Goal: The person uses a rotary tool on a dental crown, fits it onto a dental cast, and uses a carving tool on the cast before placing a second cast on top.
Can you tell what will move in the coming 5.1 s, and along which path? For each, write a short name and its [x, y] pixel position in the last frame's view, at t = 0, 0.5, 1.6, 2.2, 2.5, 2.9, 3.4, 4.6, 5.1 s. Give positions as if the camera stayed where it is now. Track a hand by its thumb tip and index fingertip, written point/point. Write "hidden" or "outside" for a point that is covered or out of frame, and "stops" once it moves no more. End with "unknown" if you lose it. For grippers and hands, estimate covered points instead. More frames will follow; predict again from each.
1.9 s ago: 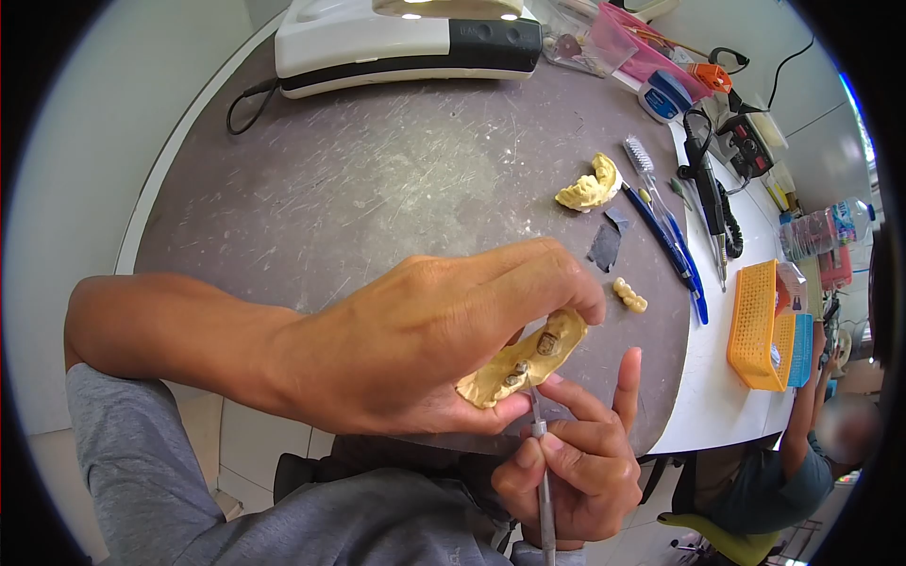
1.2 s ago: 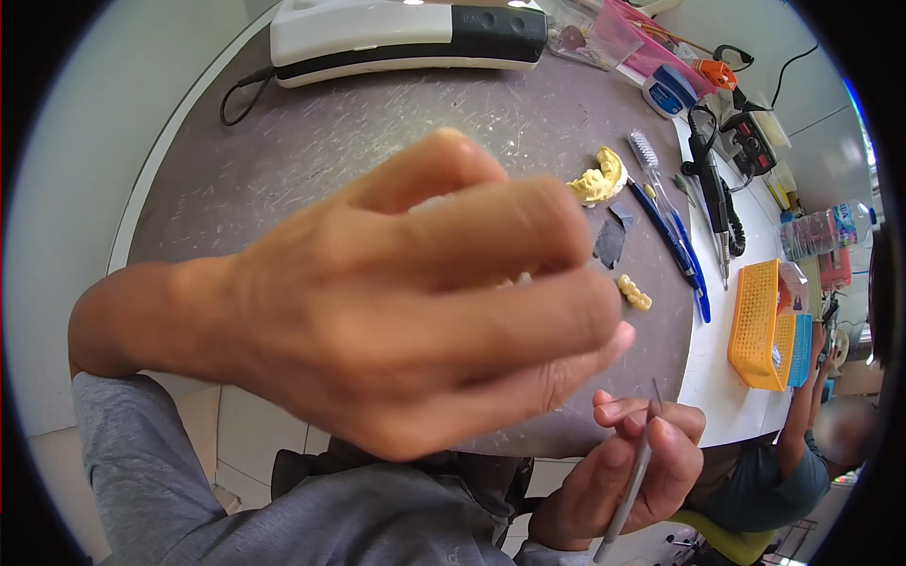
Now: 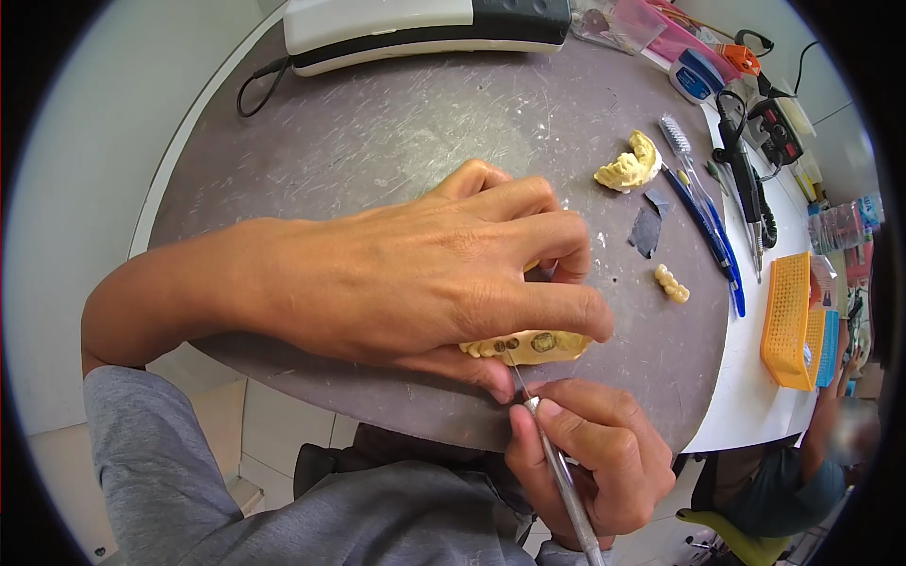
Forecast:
yellow full-arch dental cast: [525, 341] [525, 342] [526, 341] [526, 343] [526, 342] [526, 337] [543, 253] [633, 201] [626, 210]
metal carving tool: [556, 461] [556, 461] [557, 462] [560, 461] [561, 459] [582, 465] [794, 296] [688, 183] [688, 183]
tooth-colored dental crown bridge: [671, 283] [671, 283] [671, 283] [671, 283] [671, 283] [671, 283] [671, 283] [716, 187] [666, 223]
left hand: [504, 394]/[580, 336] [503, 398]/[576, 341] [503, 408]/[576, 348] [509, 411]/[571, 351] [509, 411]/[572, 347] [493, 407]/[581, 331] [497, 329]/[649, 206] [641, 191]/[626, 138] [633, 260]/[623, 155]
right hand: [510, 406]/[548, 410] [505, 406]/[544, 411] [506, 407]/[548, 416] [511, 403]/[545, 412] [512, 400]/[546, 409] [539, 407]/[571, 410] [755, 317]/[778, 272] [719, 201]/[701, 178] [669, 232]/[648, 215]

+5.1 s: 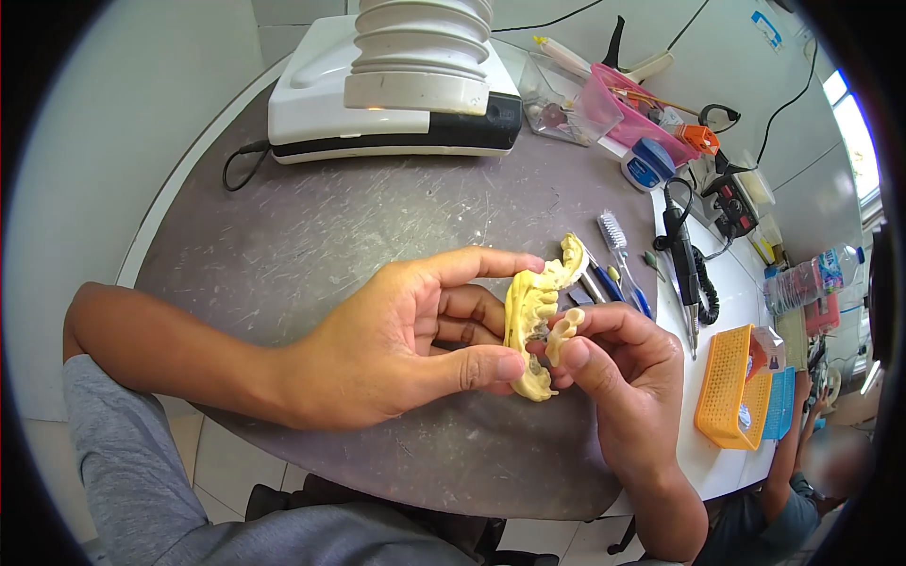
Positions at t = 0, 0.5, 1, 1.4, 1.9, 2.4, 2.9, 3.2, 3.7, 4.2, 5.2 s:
tooth-colored dental crown bridge: [563, 334] [560, 342] [546, 356] [545, 359] hidden hidden hidden hidden hidden hidden hidden
left hand: [520, 370]/[540, 268] [518, 373]/[535, 269] [519, 386]/[534, 273] [521, 389]/[534, 275] [513, 391]/[539, 270] [509, 402]/[548, 272] [505, 404]/[548, 273] [504, 404]/[548, 273] [506, 400]/[546, 270] [510, 383]/[533, 257] unknown
right hand: [564, 342]/[554, 323] [552, 357]/[548, 332] [540, 368]/[541, 340] [536, 375]/[537, 339] [530, 387]/[539, 346] [526, 387]/[538, 356] [526, 388]/[538, 353] [524, 389]/[540, 354] [526, 385]/[538, 353] [546, 364]/[538, 344] [546, 362]/[540, 350]

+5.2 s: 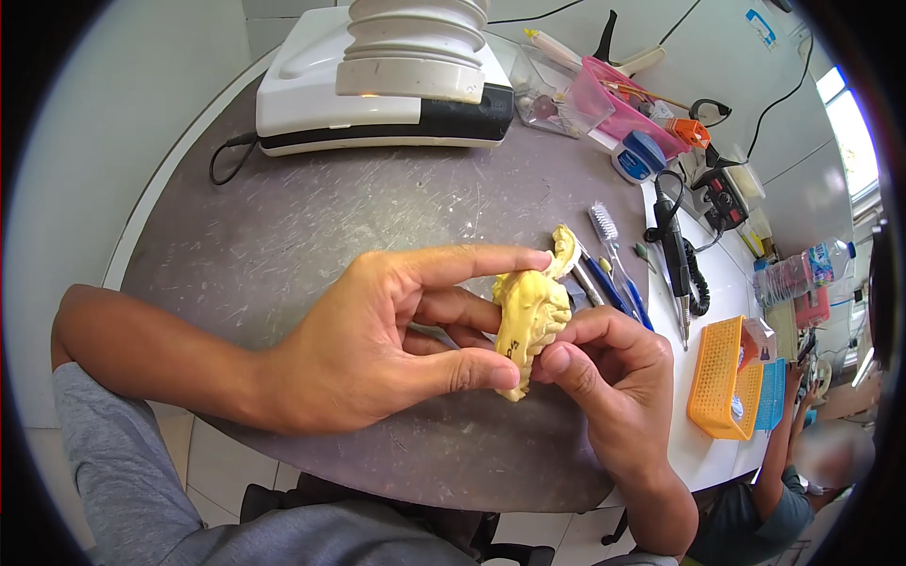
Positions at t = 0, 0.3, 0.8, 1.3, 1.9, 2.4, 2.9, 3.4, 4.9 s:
yellow full-arch dental cast: [529, 325] [529, 333] [527, 334] [516, 322] [499, 341] [506, 352] [506, 354] [503, 359] [506, 370]
tooth-colored dental crown bridge: hidden hidden hidden [540, 342] [513, 344] [521, 351] [519, 355] [518, 364] [516, 374]
right hand: [543, 354]/[535, 342] [532, 363]/[530, 352] [530, 362]/[551, 330] [515, 381]/[556, 318] [521, 381]/[532, 330] [517, 385]/[547, 336] [522, 389]/[547, 345] [520, 391]/[540, 348] [524, 392]/[521, 367]

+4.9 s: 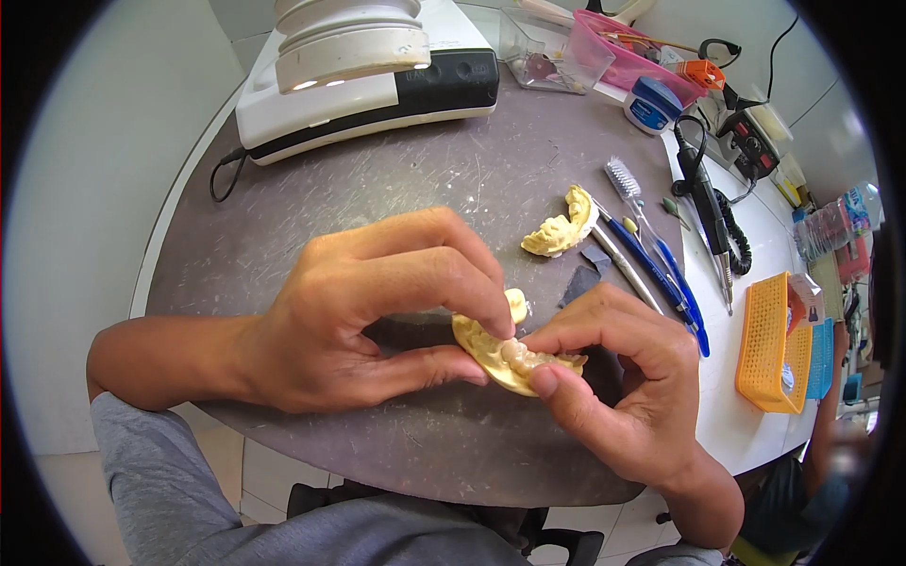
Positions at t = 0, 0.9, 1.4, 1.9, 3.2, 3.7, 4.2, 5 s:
tooth-colored dental crown bridge: [527, 358] [518, 361] [534, 341] [533, 347] [524, 350] [525, 357] [532, 351] [533, 354]
left hand: [479, 382]/[494, 329] [479, 386]/[498, 343] [481, 377]/[517, 320] [480, 380]/[514, 329] [475, 412]/[492, 328] [478, 423]/[495, 333] [478, 404]/[501, 333] unknown
right hand: [537, 378]/[533, 350] [525, 373]/[523, 352] [511, 396]/[532, 319] [516, 394]/[557, 334] [525, 383]/[527, 318] [529, 391]/[525, 336] [519, 394]/[566, 324] [512, 409]/[557, 335]

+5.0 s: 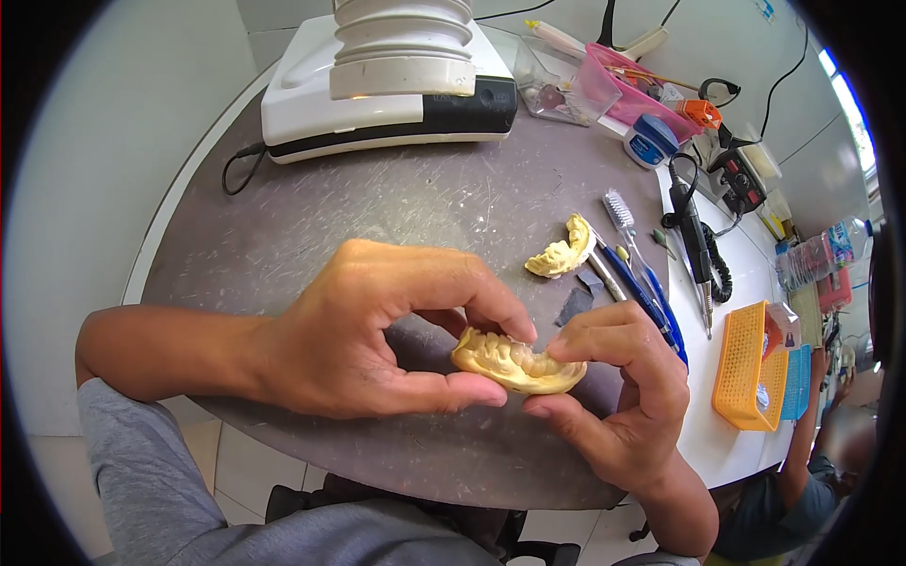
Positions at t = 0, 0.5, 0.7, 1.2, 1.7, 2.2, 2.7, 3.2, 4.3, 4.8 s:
yellow full-arch dental cast: [518, 364] [518, 364] [518, 364] [518, 366] [517, 365] [517, 365] [507, 382] [508, 383] [518, 383] [506, 312]
tooth-colored dental crown bridge: [537, 364] [536, 362] [536, 362] [535, 364] [537, 363] [538, 363] [530, 384] [532, 383] [539, 386] [530, 358]
right hand: [515, 413]/[559, 347] [516, 416]/[562, 345] [515, 417]/[562, 347] [518, 405]/[557, 349] [520, 405]/[558, 341] [521, 405]/[556, 340] [543, 397]/[536, 363] [536, 398]/[538, 363] [540, 399]/[542, 341] [543, 384]/[547, 330]

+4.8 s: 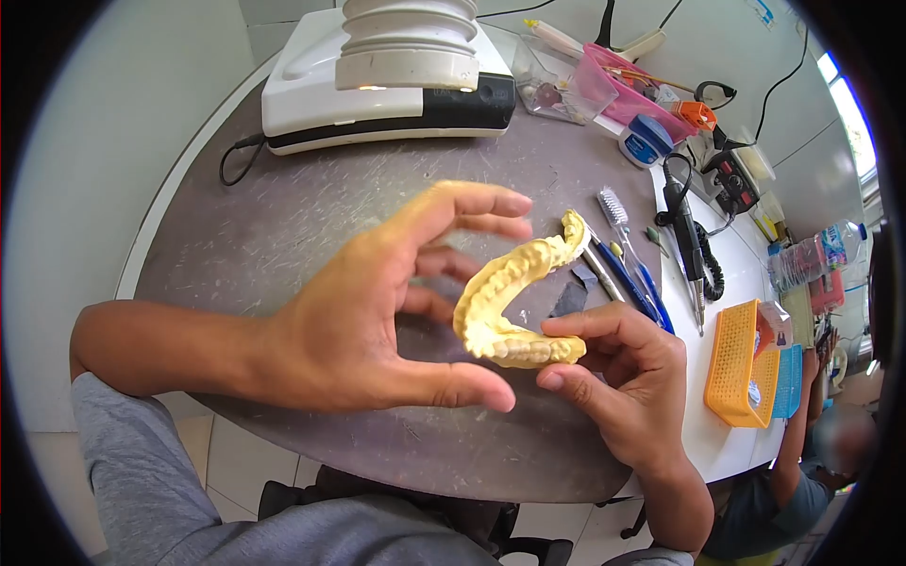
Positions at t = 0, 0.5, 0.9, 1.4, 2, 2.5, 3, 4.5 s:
yellow full-arch dental cast: [503, 304] [507, 349] [505, 352] [495, 357] [493, 374] [498, 382] [499, 384] [491, 393]
tooth-colored dental crown bridge: [527, 350] hidden hidden hidden [508, 361] [515, 365] hidden [514, 364]
left hand: [496, 400]/[523, 210] [473, 391]/[515, 312] [484, 407]/[506, 325] [489, 350]/[526, 277] [487, 368]/[516, 309] [488, 380]/[508, 324] [491, 382]/[510, 321] [486, 390]/[507, 336]
right hand: [539, 375]/[543, 322] [515, 380]/[534, 333] [532, 361]/[534, 323] [522, 354]/[525, 298] [516, 365]/[514, 357] [517, 367]/[514, 349] [509, 370]/[509, 349] [524, 361]/[517, 347]

